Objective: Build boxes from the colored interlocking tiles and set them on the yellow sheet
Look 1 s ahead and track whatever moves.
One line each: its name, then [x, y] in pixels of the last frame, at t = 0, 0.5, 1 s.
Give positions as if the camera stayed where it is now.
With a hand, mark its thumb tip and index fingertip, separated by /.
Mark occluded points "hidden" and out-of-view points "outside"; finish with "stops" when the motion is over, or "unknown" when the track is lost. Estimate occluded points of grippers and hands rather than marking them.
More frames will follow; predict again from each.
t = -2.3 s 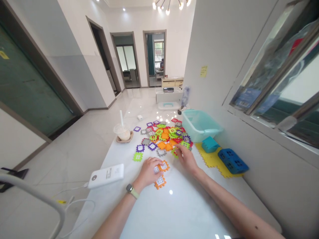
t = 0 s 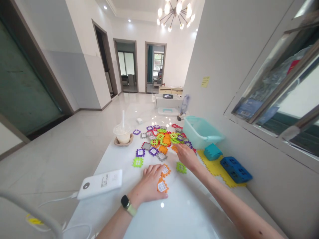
plain orange tile: [175, 148] [168, 179] [169, 182]
red tile: [171, 164] [165, 168] [166, 171]
left hand: [165, 199]/[166, 167] [163, 193]/[164, 166] [160, 194]/[166, 166]
right hand: [179, 153]/[173, 148] [172, 176]/[169, 173] [168, 173]/[165, 163]

